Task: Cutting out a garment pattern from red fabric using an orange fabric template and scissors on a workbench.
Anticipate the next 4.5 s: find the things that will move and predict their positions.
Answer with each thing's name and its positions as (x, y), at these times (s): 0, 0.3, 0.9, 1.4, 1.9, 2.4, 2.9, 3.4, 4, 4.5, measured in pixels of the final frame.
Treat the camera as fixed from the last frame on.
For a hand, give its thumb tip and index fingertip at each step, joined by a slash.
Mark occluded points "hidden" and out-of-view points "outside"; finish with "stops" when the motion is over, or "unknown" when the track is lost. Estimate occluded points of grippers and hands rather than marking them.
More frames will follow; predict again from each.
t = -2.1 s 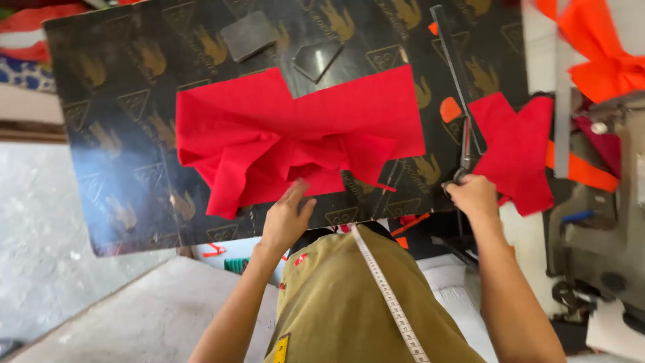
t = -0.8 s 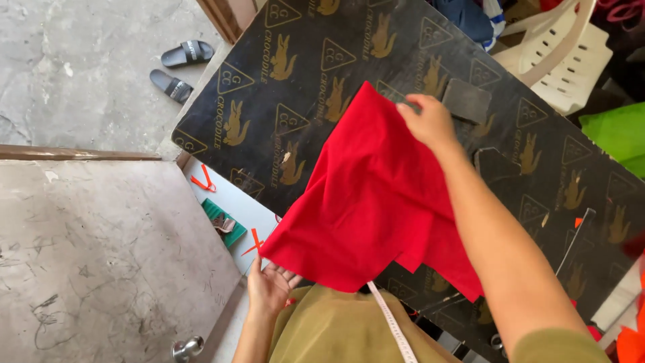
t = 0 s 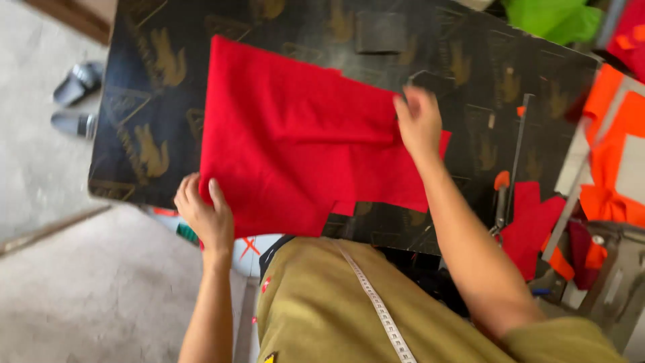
bright red fabric remnant: (297, 141) (300, 138) (281, 142) (284, 140) (295, 146) (301, 114) (281, 105) (308, 86) (301, 105) (301, 105)
orange fabric template piece: (608, 116) (608, 116) (608, 116) (608, 116) (608, 116) (608, 116) (608, 116) (631, 118) (641, 124) outside
left hand: (211, 181)/(199, 176) (227, 127)/(219, 132) (216, 131)/(214, 138) (229, 151)/(199, 123) (227, 209)/(248, 200) (244, 117)/(240, 127) (337, 129)/(311, 104) (405, 148)/(400, 128) (597, 161)/(619, 144) outside
right hand: (396, 98)/(407, 93) (431, 172)/(458, 173) (337, 145)/(350, 137) (313, 182)/(308, 158) (344, 207)/(335, 197) (356, 147)/(353, 161) (362, 211)/(360, 195) (643, 187)/(641, 179) outside outside

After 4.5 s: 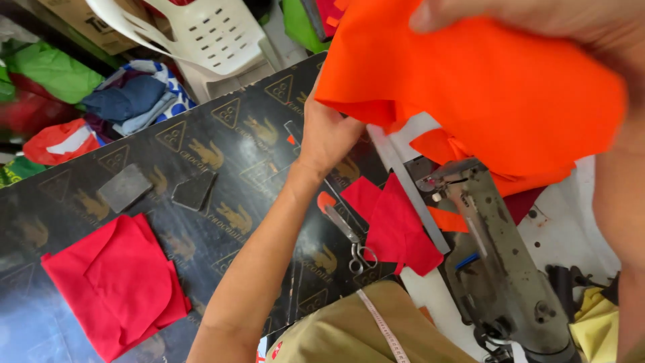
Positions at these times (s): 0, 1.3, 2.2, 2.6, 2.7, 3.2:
orange fabric template piece: (464, 86) (181, 315) (157, 314) outside outside (232, 309)
left hand: (379, 102)/(356, 59) (218, 319)/(222, 329) (71, 304)/(69, 299) outside outside (207, 288)/(203, 282)
right hand: (380, 73)/(396, 86) (223, 336)/(234, 323) (241, 258)/(250, 252) outside outside (296, 295)/(301, 277)

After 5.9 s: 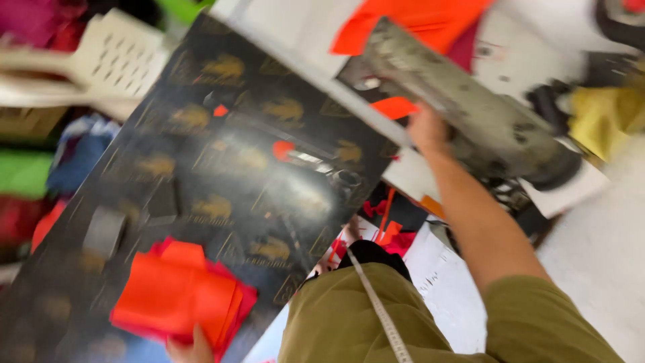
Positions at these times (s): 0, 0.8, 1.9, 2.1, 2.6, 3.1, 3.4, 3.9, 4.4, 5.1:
bright red fabric remnant: hidden (163, 338) (199, 246) (193, 223) (232, 142) outside outside outside outside hidden
orange fabric template piece: hidden (146, 303) (197, 205) (195, 186) (186, 110) outside hidden hidden hidden hidden
large folded orange fabric: (423, 20) (423, 20) (423, 20) (423, 20) (423, 20) (454, 53) (447, 34) outside outside outside
dark crimson fabric: (464, 48) (464, 48) (464, 48) (464, 48) (464, 48) (464, 48) (464, 48) (464, 48) (464, 48) (320, 133)
right hand: (411, 116)/(416, 106) (195, 306)/(183, 273) (212, 246)/(214, 249) (209, 223)/(219, 218) outside outside outside outside outside unknown

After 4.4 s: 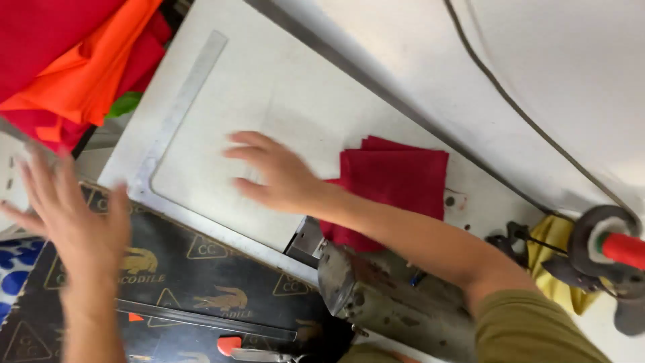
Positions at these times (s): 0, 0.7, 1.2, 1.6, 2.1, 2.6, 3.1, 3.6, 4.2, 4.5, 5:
dark crimson fabric: (391, 187) (242, 360) outside outside outside outside outside outside outside outside outside
metal tailor scissors: (264, 356) (264, 356) (264, 356) (264, 356) (264, 356) outside (281, 355) stops
gray rectangular weight: outside outside outside outside (132, 337) (185, 279) stops
black angular weight: outside outside outside outside (194, 292) (251, 233) stops
long dark ruler: (207, 321) (207, 321) (207, 321) (207, 321) (221, 279) (289, 281) stops
orange fan-shaped tailor's chalk: (229, 345) (229, 345) (229, 345) (229, 345) (229, 345) (227, 327) (243, 303) stops
left hand: (119, 175)/(64, 148) outside outside outside (151, 353)/(98, 360) outside outside outside outside outside outside

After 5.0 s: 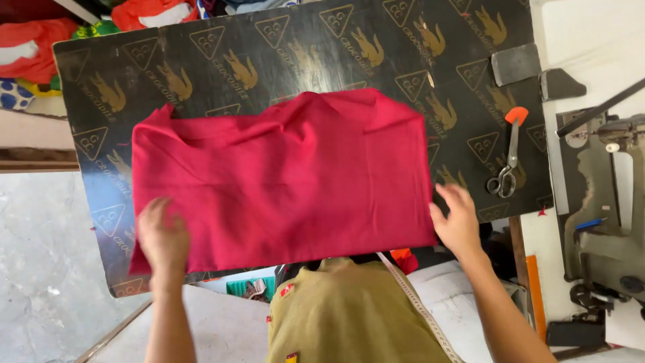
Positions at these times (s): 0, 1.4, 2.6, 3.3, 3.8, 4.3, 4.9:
dark crimson fabric: (287, 187) (283, 179) (281, 213) (337, 221) (305, 131) (239, 121) (260, 153)
left hand: (177, 216)/(174, 200) (390, 133)/(384, 134) (385, 154)/(393, 135) (167, 271)/(147, 255) outside outside (172, 292)/(175, 288)
right hand: (431, 205)/(437, 185) (403, 108)/(415, 97) (404, 146)/(398, 153) unknown

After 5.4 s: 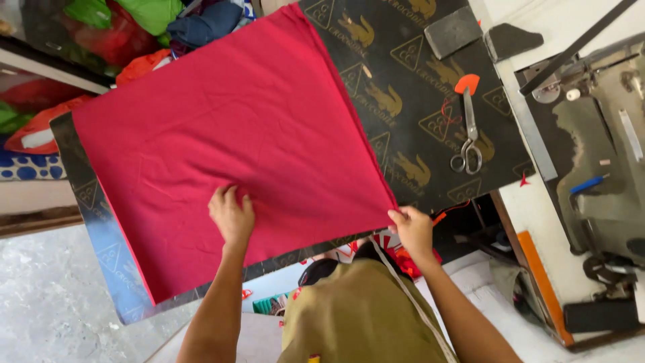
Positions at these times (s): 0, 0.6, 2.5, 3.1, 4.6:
dark crimson fabric: (232, 156) (284, 141) (88, 180) (208, 180) (208, 145)
left hand: (247, 197)/(237, 186) (334, 65)/(346, 59) outside (150, 317)/(155, 304) (89, 211)/(80, 198)
right hand: (390, 212)/(394, 211) (430, 241)/(428, 248) (467, 240)/(459, 234) (404, 249)/(404, 242) (378, 119)/(376, 117)

